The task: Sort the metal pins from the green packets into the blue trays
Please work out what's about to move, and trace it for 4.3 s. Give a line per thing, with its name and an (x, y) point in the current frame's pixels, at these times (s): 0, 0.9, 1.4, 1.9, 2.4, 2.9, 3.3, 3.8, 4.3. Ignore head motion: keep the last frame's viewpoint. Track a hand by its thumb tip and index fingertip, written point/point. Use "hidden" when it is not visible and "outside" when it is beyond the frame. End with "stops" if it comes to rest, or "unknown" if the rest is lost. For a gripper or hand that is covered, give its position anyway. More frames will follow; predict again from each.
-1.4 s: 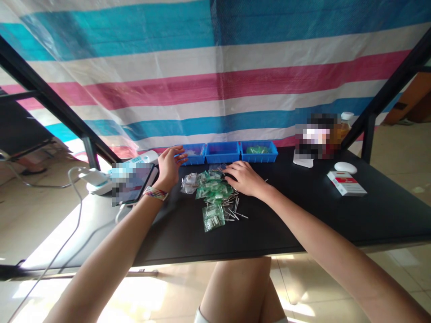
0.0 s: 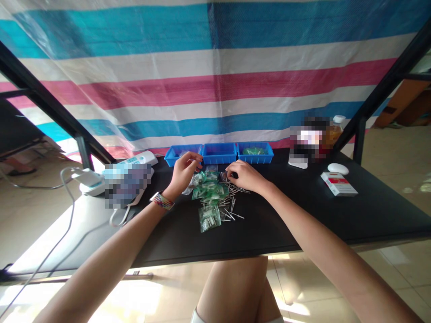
small clear packet: (224, 175) (226, 163) (214, 165) (217, 170) (218, 165) (188, 150) hidden hidden hidden
left hand: (200, 162)/(201, 161) (220, 180)/(225, 166) (215, 166)/(213, 158) (216, 167)/(215, 163) (210, 168)/(217, 160) (191, 151)/(187, 143) (183, 150)/(180, 142) (189, 158)/(191, 151) (191, 159)/(193, 155)
right hand: (230, 176)/(229, 179) (226, 167)/(229, 157) (223, 171)/(218, 158) (222, 173)/(219, 166) (221, 165)/(225, 169) (212, 192)/(209, 184) (213, 190)/(212, 189) (213, 195)/(213, 194) (212, 188)/(211, 187)

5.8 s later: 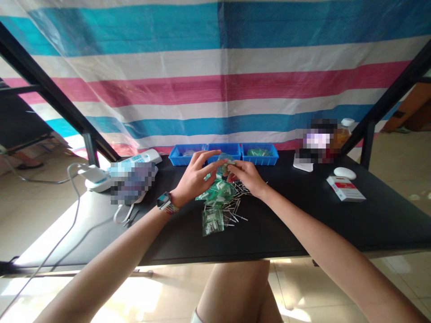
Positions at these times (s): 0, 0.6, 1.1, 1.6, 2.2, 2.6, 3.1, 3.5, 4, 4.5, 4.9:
green packet of pins: (224, 169) (222, 166) (256, 144) hidden hidden hidden hidden hidden hidden hidden hidden
small clear packet: hidden hidden hidden (195, 176) (192, 170) (214, 165) (219, 166) (226, 169) (223, 166) (224, 162) (215, 160)
left hand: (216, 171)/(226, 161) (220, 170)/(221, 158) (207, 165)/(211, 165) unknown
right hand: (226, 164)/(225, 170) (225, 171)/(226, 156) (257, 144)/(259, 145) (258, 151)/(255, 149) (253, 152)/(250, 152) (236, 166)/(227, 156) (225, 172)/(221, 172) (227, 164)/(228, 167) (230, 169)/(222, 159) (228, 163)/(228, 166) (224, 168)/(220, 170)

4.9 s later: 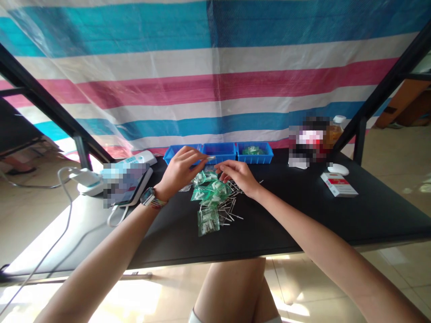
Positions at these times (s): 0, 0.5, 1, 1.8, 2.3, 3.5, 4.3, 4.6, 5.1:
green packet of pins: hidden (213, 182) (217, 167) (212, 164) (218, 162) (225, 152) hidden hidden hidden
metal pin: (169, 189) (169, 189) hidden hidden hidden hidden (179, 197) (191, 196) (189, 197)
left hand: (205, 162)/(209, 158) (177, 146)/(178, 147) (196, 160)/(203, 150) (212, 166)/(210, 150) (206, 165)/(214, 153) (209, 154)/(211, 161) (176, 198)/(178, 200) (192, 196)/(191, 196) (181, 183)/(184, 182)
right hand: (218, 168)/(215, 170) (212, 190)/(211, 184) (224, 167)/(217, 168) (224, 172)/(215, 153) (220, 165)/(220, 169) (236, 151)/(237, 153) (255, 152)/(256, 155) (257, 150)/(258, 155) (254, 148)/(254, 153)

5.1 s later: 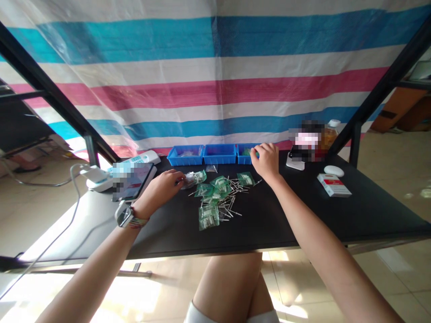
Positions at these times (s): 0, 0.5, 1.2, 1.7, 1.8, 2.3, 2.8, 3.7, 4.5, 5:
small clear packet: (187, 179) (200, 161) (220, 166) (194, 148) (187, 143) hidden hidden hidden hidden hidden
small clear packet: hidden (188, 179) (188, 179) (188, 179) (188, 179) (188, 179) (189, 177) (213, 166) (195, 150) hidden
left hand: (184, 181)/(187, 180) (197, 162)/(197, 167) (212, 169)/(220, 163) (196, 150)/(195, 154) (188, 147)/(188, 150) (179, 148)/(181, 150) (192, 177)/(195, 175) (211, 167)/(215, 156) (196, 150)/(192, 156) (196, 158)/(196, 154)
right hand: (254, 150)/(253, 154) (233, 162)/(225, 151) (223, 162)/(223, 166) (226, 159)/(223, 168) (225, 160)/(223, 169) (224, 162)/(223, 170) (223, 164)/(222, 172) (218, 166)/(219, 170) (224, 164)/(218, 171) (220, 169)/(216, 175)

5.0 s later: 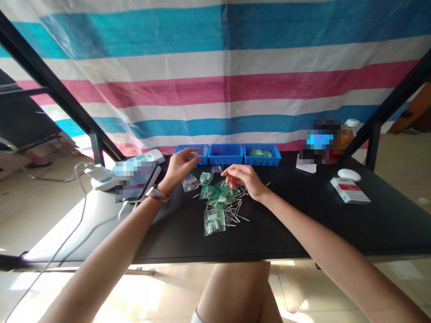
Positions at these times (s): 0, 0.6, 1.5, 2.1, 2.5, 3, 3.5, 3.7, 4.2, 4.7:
green packet of pins: (206, 179) (208, 178) (226, 171) (226, 171) (224, 167) (263, 144) hidden hidden hidden hidden
small clear packet: (191, 180) (191, 180) (191, 180) (191, 180) (191, 180) (191, 180) (191, 178) (192, 173) (218, 172) (228, 160)
left hand: (202, 159)/(201, 154) (208, 182)/(217, 178) (217, 166)/(220, 164) (225, 179)/(229, 170) (224, 172)/(223, 173) (209, 172)/(211, 173) (195, 183)/(198, 177) (195, 176)/(198, 173) (221, 165)/(219, 167) (218, 171)/(227, 160)
right hand: (228, 171)/(223, 177) (227, 173)/(223, 178) (226, 174)/(221, 171) (226, 166)/(225, 155) (230, 176)/(221, 163) (262, 147)/(261, 141) (262, 151)/(263, 150) (258, 152)/(257, 146) (223, 180)/(214, 171) (232, 163)/(231, 166)

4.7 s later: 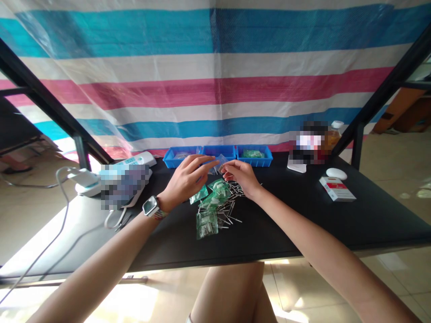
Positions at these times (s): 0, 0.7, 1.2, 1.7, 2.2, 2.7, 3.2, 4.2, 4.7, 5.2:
small clear packet: (220, 162) (190, 152) hidden hidden hidden hidden hidden hidden hidden hidden
small clear packet: (181, 189) (181, 189) (182, 188) (196, 181) (215, 173) (214, 169) (212, 165) hidden hidden hidden
left hand: (209, 173)/(219, 162) (189, 152)/(188, 149) (191, 179)/(184, 177) unknown
right hand: (224, 165)/(223, 168) (222, 170)/(218, 173) (224, 170)/(219, 172) (221, 172)/(219, 172) (217, 173)/(219, 172) (222, 171)/(220, 172) (222, 175)/(212, 169) (224, 179)/(215, 179) (224, 179)/(215, 180) (217, 177)/(216, 170)

